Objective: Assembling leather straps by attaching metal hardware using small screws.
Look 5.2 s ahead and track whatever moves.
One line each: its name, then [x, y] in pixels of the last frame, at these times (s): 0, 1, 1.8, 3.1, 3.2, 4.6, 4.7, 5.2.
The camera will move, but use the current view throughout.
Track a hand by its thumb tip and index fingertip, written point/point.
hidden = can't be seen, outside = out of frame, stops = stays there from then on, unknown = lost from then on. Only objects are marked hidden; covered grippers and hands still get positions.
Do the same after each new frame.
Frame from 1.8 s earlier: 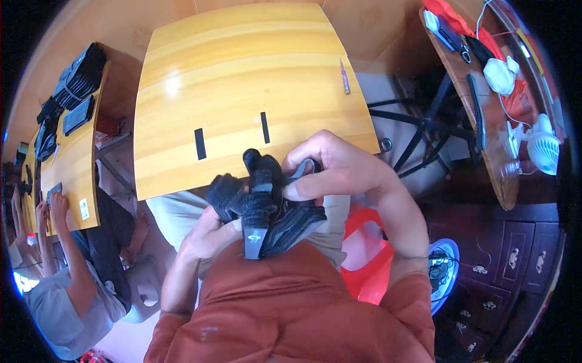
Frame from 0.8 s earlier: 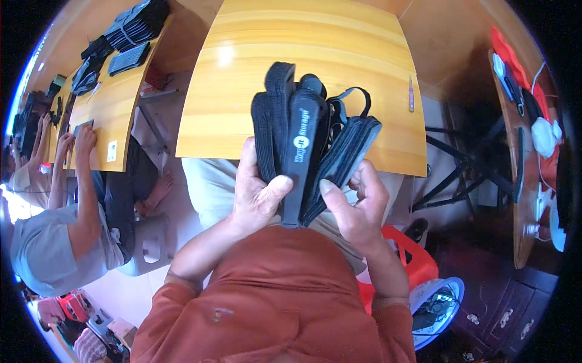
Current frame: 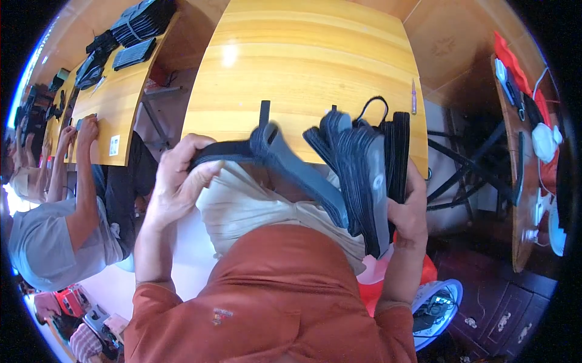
large bundle of black straps: [366, 177] [363, 165] [420, 143] [408, 142] [406, 142] [388, 142] [399, 156] [384, 149]
folded stack of black straps: [264, 154] [225, 171] [218, 180] [265, 191] [264, 191] hidden hidden hidden
left hand: [219, 162]/[214, 151] [187, 138]/[193, 127] [211, 182]/[206, 169] [282, 171]/[283, 170] [283, 172]/[283, 170] [262, 164]/[262, 158] [284, 165]/[287, 160] [317, 190]/[318, 170]
right hand: [369, 199]/[379, 151] [352, 191]/[369, 155] [427, 153]/[404, 137] [417, 152]/[392, 136] [417, 152]/[390, 136] [403, 147]/[375, 133] [411, 163]/[387, 149] [381, 160]/[376, 148]

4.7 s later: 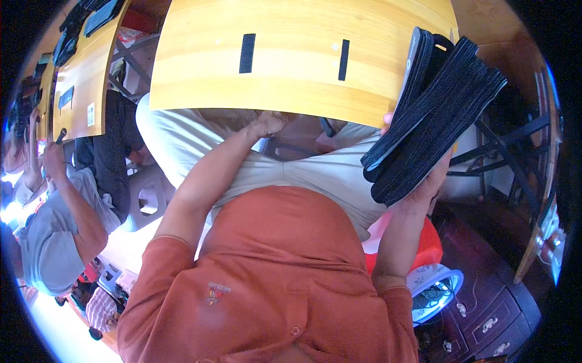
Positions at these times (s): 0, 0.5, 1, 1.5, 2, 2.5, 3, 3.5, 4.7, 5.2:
large bundle of black straps: [430, 118] [411, 103] [394, 106] [373, 109] [502, 143] [409, 112] [487, 144] [457, 178] hidden hidden
thin stack of black straps: hidden hidden hidden [290, 101] [107, 120] [216, 103] [198, 103] [196, 104] [286, 114] [261, 159]
stack of black straps with logo: hidden hidden hidden hidden [143, 103] [266, 101] [246, 103] [251, 108] [341, 126] [310, 170]
left hand: [283, 105]/[286, 98] [314, 152]/[318, 121] [335, 176]/[325, 117] [311, 163]/[314, 138] [103, 152]/[137, 127] [208, 139]/[230, 122] [200, 144]/[220, 124] [202, 166]/[222, 131] [279, 167]/[293, 137] [294, 192]/[289, 138]
right hand: [447, 133]/[414, 103] [407, 120]/[400, 100] [370, 136]/[403, 98] [347, 147]/[398, 116] [488, 149]/[511, 138] [402, 166]/[392, 78] [480, 155]/[483, 117] [459, 163]/[463, 165] [466, 140]/[478, 114] [284, 170]/[299, 134]

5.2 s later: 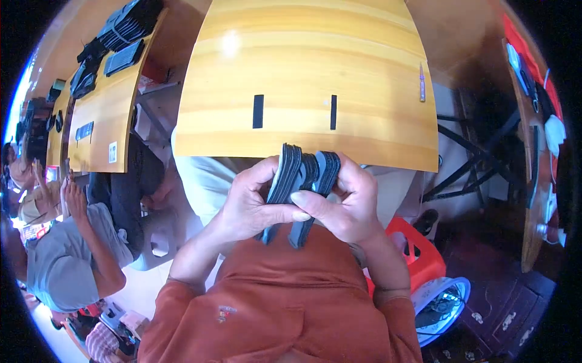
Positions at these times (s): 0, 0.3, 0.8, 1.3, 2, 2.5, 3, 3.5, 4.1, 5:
thin stack of black straps: [282, 189] [276, 203] [276, 201] [256, 205] [251, 182] [252, 199] [234, 205] [187, 196] [244, 192] [252, 195]
stack of black straps with logo: [316, 195] [318, 204] [317, 206] [294, 210] [287, 189] [280, 191] [258, 182] [461, 139] [328, 123] [337, 137]
left hand: [306, 212]/[300, 175] [289, 224]/[292, 198] [294, 227]/[297, 186] [272, 225]/[265, 193] [273, 161]/[278, 144] [258, 160]/[268, 146] [248, 202]/[259, 195] [177, 197]/[199, 187] [256, 195]/[259, 188] [265, 191]/[260, 159]
right hand: [299, 194]/[307, 171] [301, 217]/[306, 189] [309, 207]/[314, 177] [272, 240]/[290, 201] [266, 214]/[302, 127] [283, 215]/[274, 188] [277, 228]/[271, 203] [419, 138]/[421, 139] [253, 178]/[258, 145] [280, 183]/[266, 153]

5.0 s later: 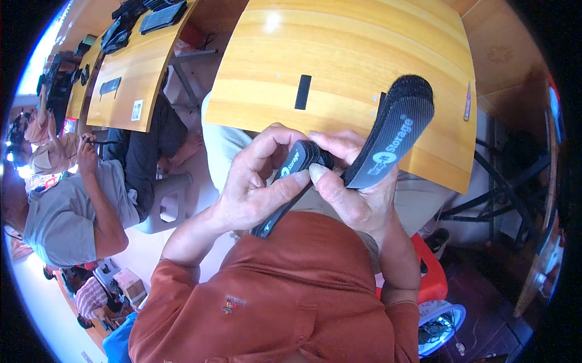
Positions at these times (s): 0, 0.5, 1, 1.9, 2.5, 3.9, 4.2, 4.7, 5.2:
thin stack of black straps: [289, 180] [288, 192] [288, 196] [283, 197] [290, 202] [202, 185] [215, 186] [226, 188] [230, 186]
stack of black straps with logo: [391, 138] [412, 143] [410, 137] [389, 175] [361, 134] [303, 172] [293, 160] [318, 154] [333, 166]
left hand: [304, 178]/[306, 142] [308, 200]/[311, 163] [315, 198]/[308, 170] [315, 194]/[304, 165] [309, 226]/[294, 186] [168, 147]/[188, 134] [190, 146]/[204, 140] [211, 149]/[222, 148] [218, 146]/[228, 145]
right hand: [321, 172]/[314, 137] [327, 177]/[319, 151] [322, 179]/[312, 151] [305, 159]/[305, 146] [302, 175]/[295, 155] [317, 181]/[312, 168] [314, 158]/[305, 149] [326, 166]/[325, 150] [346, 160]/[346, 151]

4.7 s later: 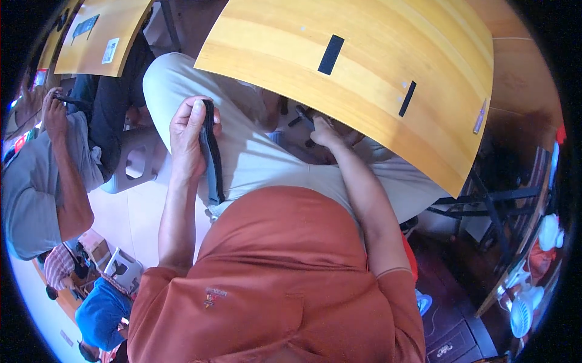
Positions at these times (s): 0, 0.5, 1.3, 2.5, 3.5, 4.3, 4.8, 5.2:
thin stack of black straps: [211, 152] [216, 149] [224, 152] [266, 93] [371, 137] [347, 19] outside outside
stack of black straps with logo: [307, 118] [320, 132] [332, 134] hidden hidden hidden hidden hidden
small slim purple knife tool: [480, 117] [480, 117] [480, 117] [480, 117] [480, 117] [480, 117] [461, 66] [405, 11]
left hand: [198, 101]/[210, 101] [207, 98]/[218, 98] [223, 103]/[232, 101] [182, 16]/[211, 11] [364, 147]/[368, 143] [376, 76]/[378, 73] [394, 9]/[391, 9] [399, 9]/[397, 3]
right hand: [314, 132]/[315, 115] [336, 130]/[336, 119] [270, 148]/[266, 140] [311, 144]/[300, 117] [432, 107]/[427, 79] [452, 98]/[451, 103] [462, 72]/[460, 69] [415, 21]/[408, 17]

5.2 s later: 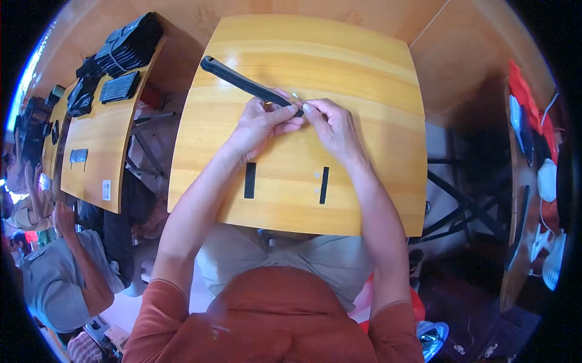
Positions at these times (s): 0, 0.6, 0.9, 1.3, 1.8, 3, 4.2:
thin stack of black straps: [252, 87] [249, 90] [249, 90] [248, 91] [246, 95] [217, 135] [200, 195]
small slim purple knife tool: [299, 101] [298, 109] [299, 111] [300, 112] [300, 116] [286, 145] [259, 223]
left hand: [290, 106]/[289, 99] [290, 111]/[291, 101] [291, 112]/[293, 102] [293, 113]/[292, 103] [294, 118]/[292, 105] [275, 152]/[269, 135] [257, 221]/[248, 208]
right hand: [308, 107]/[305, 104] [310, 122]/[304, 111] [313, 124]/[307, 112] [313, 128]/[307, 113] [315, 132]/[309, 118] [307, 153]/[297, 141] [271, 227]/[262, 214]

